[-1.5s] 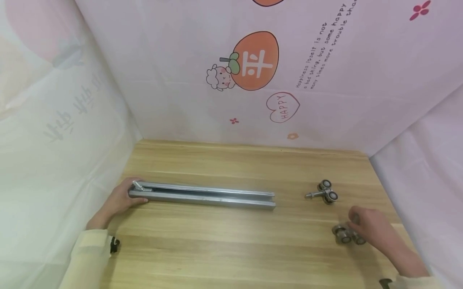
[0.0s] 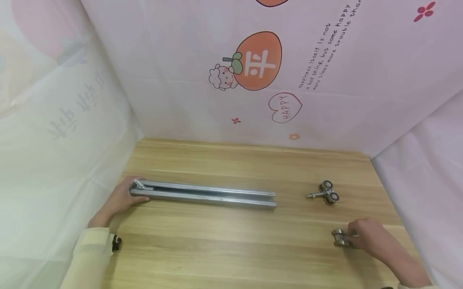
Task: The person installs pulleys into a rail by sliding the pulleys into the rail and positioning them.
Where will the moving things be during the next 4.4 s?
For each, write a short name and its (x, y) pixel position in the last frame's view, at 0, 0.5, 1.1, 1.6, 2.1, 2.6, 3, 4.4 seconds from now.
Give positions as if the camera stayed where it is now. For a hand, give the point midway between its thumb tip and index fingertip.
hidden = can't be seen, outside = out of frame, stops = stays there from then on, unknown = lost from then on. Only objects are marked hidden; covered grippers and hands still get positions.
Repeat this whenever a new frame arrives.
metal four-wheel pulley with bolt: (344, 238) (330, 228) (310, 212) (297, 207) (288, 204) (284, 203) (280, 201) (271, 198)
right hand: (353, 240) (339, 230) (320, 213) (305, 206) (296, 202) (291, 201) (287, 200) (274, 200)

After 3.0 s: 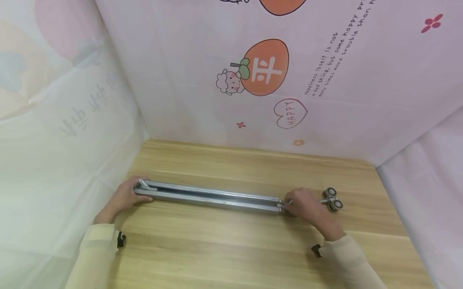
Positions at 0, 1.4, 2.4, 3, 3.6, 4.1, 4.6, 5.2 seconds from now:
metal four-wheel pulley with bolt: (284, 206) (274, 203) (262, 202) (255, 201) (249, 201) (243, 200) (238, 200) (232, 199)
right hand: (290, 206) (277, 205) (266, 204) (260, 203) (255, 202) (249, 200) (246, 199) (239, 199)

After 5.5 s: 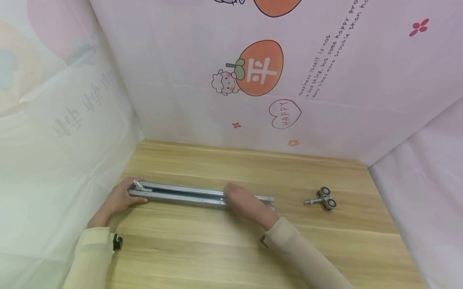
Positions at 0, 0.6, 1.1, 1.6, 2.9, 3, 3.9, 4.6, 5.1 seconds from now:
metal four-wheel pulley with bolt: (224, 198) (217, 198) (213, 197) (206, 197) hidden hidden (202, 194) stops
right hand: (231, 197) (225, 198) (221, 197) (214, 196) (201, 194) (201, 193) (251, 180) (308, 192) (313, 200)

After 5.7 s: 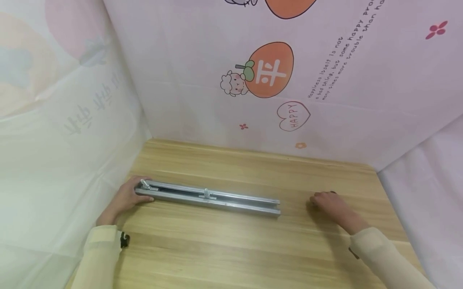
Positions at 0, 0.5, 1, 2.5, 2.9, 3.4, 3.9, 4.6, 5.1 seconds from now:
metal four-wheel pulley with bolt: (332, 197) (334, 197) (337, 201) (342, 204) (342, 204) (339, 205) (323, 206) (302, 206) (293, 209)
right hand: (321, 205) (324, 203) (337, 199) (351, 202) (351, 201) (347, 201) (330, 204) (309, 206) (304, 208)

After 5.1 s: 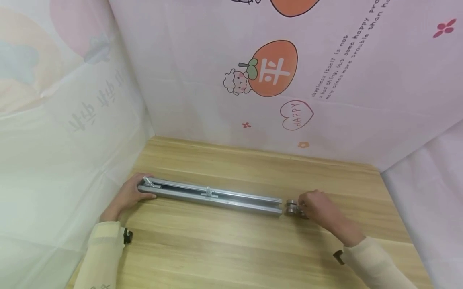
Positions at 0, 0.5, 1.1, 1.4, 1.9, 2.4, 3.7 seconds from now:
metal four-wheel pulley with bolt: (295, 209) (290, 209) (288, 209) (285, 208) (280, 206) (276, 205) (267, 203)
right hand: (306, 208) (300, 209) (297, 208) (295, 209) (288, 206) (283, 204) (274, 203)

